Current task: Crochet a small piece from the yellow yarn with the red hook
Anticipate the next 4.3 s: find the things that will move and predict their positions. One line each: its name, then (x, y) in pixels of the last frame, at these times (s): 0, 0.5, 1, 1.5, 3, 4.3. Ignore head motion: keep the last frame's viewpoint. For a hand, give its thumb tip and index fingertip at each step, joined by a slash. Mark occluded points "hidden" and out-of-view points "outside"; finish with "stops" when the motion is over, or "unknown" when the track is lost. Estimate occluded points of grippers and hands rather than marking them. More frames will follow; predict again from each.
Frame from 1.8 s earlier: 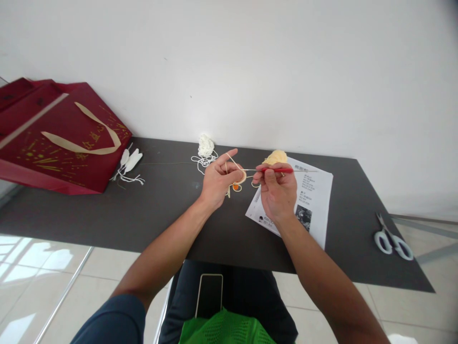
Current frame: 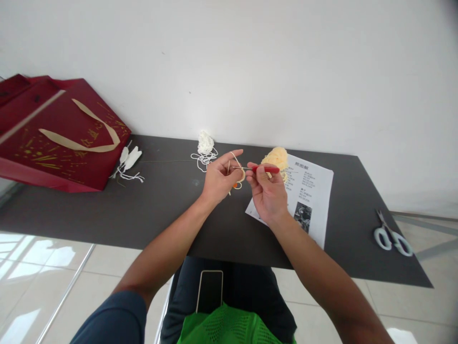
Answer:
red crochet hook: (263, 168) (262, 172) (266, 172) (263, 165) (283, 170) (270, 184)
small yellow crochet piece: (240, 178) (244, 178) (247, 177) (248, 175) (250, 174) (245, 168)
left hand: (245, 172)/(243, 152) (247, 173)/(243, 152) (253, 175)/(246, 154) (253, 171)/(248, 152) (256, 170)/(248, 152) (244, 164)/(239, 155)
right hand: (259, 166)/(261, 168) (247, 173)/(256, 170) (252, 172)/(260, 170) (252, 165)/(258, 162) (273, 167)/(277, 168) (257, 179)/(258, 173)

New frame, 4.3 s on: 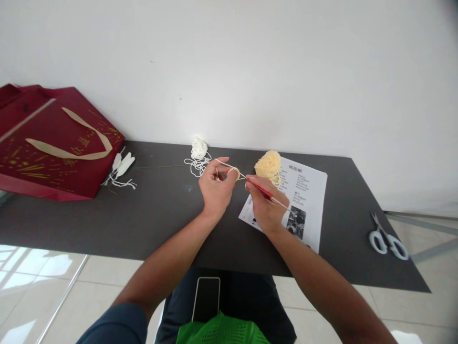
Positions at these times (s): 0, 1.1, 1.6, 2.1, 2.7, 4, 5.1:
red crochet hook: (260, 189) (275, 175) (275, 174) (270, 173) (264, 175) (268, 174) (273, 174)
small yellow crochet piece: (235, 173) (243, 181) (240, 181) (240, 178) (241, 179) (243, 181) (236, 183)
left hand: (235, 170)/(230, 161) (248, 176)/(236, 156) (243, 176)/(234, 153) (245, 176)/(238, 158) (245, 173)/(231, 149) (248, 176)/(237, 155) (240, 181)/(241, 160)
right hand: (248, 185)/(248, 179) (261, 174)/(267, 174) (262, 174)/(270, 173) (261, 171)/(262, 171) (254, 174)/(257, 171) (259, 174)/(264, 173) (263, 174)/(268, 174)

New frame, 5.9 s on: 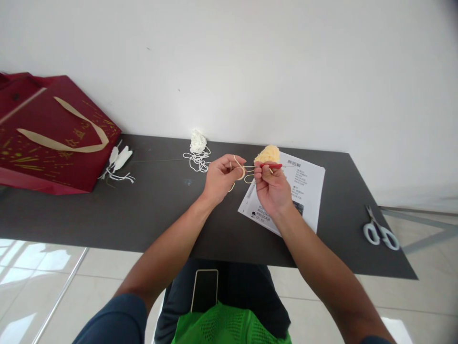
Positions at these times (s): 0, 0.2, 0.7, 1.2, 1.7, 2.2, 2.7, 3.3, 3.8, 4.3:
red crochet hook: (268, 166) (265, 166) (264, 168) (270, 168) (274, 169) (265, 181) (260, 186) (269, 169) (275, 172) (274, 166)
left hand: (246, 170)/(245, 163) (247, 170)/(243, 155) (245, 168)/(235, 148) (244, 169)/(235, 149) (244, 168)/(235, 150) (238, 164)/(229, 152) (242, 164)/(231, 149) (245, 167)/(236, 147) (242, 170)/(236, 146) (244, 171)/(239, 150)
right hand: (262, 162)/(265, 164) (259, 164)/(259, 164) (257, 165)/(258, 166) (261, 166)/(265, 167) (262, 167)/(269, 167) (252, 176)/(254, 175) (246, 180)/(248, 176) (256, 169)/(259, 167) (260, 170)/(264, 169) (263, 166)/(268, 165)

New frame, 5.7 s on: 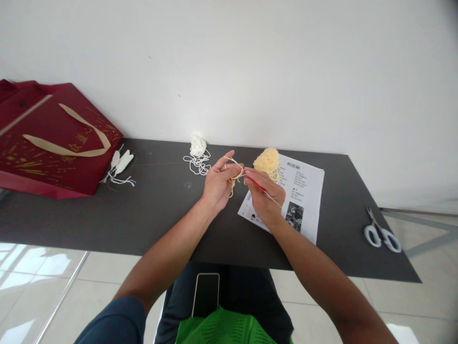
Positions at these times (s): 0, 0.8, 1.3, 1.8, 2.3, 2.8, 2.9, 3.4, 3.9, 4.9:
red crochet hook: (256, 184) (272, 168) (273, 169) (272, 169) (267, 168) (260, 171) (259, 172) (259, 171) (268, 172) (261, 188)
left hand: (242, 167)/(234, 152) (245, 170)/(237, 152) (241, 175)/(240, 157) (238, 179)/(243, 166) (244, 173)/(242, 167) (245, 173)/(242, 158) (244, 173)/(242, 162) (244, 173)/(236, 153) (243, 173)/(237, 154) (236, 169)/(230, 155)
right hand: (245, 181)/(245, 173) (266, 165)/(269, 167) (265, 168)/(268, 170) (266, 168)/(268, 171) (266, 163)/(266, 168) (257, 168)/(257, 168) (256, 169)/(256, 170) (256, 168)/(256, 170) (261, 168)/(266, 171) (249, 182)/(250, 181)

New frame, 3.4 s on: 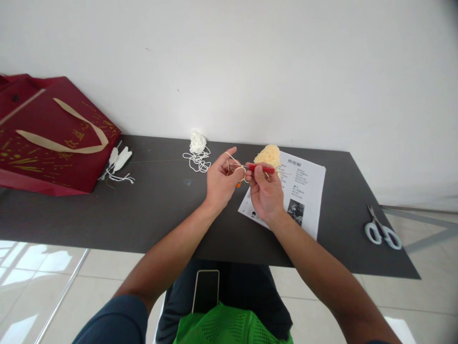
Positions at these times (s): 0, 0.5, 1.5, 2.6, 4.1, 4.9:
red crochet hook: (260, 168) (270, 168) (263, 185) (270, 169) (270, 166) (266, 167)
left hand: (245, 170)/(237, 149) (243, 169)/(238, 151) (237, 165)/(230, 152) (246, 169)/(239, 151) (242, 171)/(240, 162) (245, 167)/(238, 147)
right hand: (257, 165)/(257, 167) (262, 165)/(267, 167) (250, 179)/(251, 177) (259, 168)/(262, 169) (264, 164)/(264, 166) (260, 164)/(259, 165)

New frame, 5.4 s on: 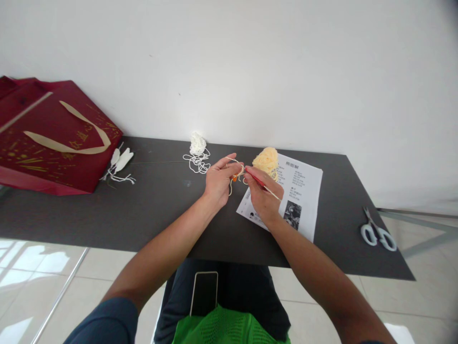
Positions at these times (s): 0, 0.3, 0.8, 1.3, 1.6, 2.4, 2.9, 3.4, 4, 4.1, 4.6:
red crochet hook: (256, 180) (256, 174) (261, 168) (265, 169) (264, 171) (263, 170) (255, 171) (255, 171) (258, 171) (258, 170) (262, 173)
small yellow crochet piece: (239, 172) (234, 174) (238, 177) (232, 176) (230, 178) (226, 181) (234, 176) stops
left hand: (244, 164)/(237, 154) (240, 165)/(236, 155) (242, 172)/(238, 156) (236, 172)/(234, 157) (234, 175)/(236, 161) (231, 179)/(235, 170) (240, 174)/(239, 165) (236, 173)/(234, 156) stops
right hand: (246, 176)/(246, 169) (248, 172)/(247, 167) (254, 169)/(257, 168) (256, 169)/(260, 169) (254, 171)/(259, 170) (256, 170)/(260, 171) (251, 169)/(252, 169) (250, 169)/(250, 170) (252, 170)/(255, 171) (253, 168)/(255, 169) (253, 172)/(257, 172)

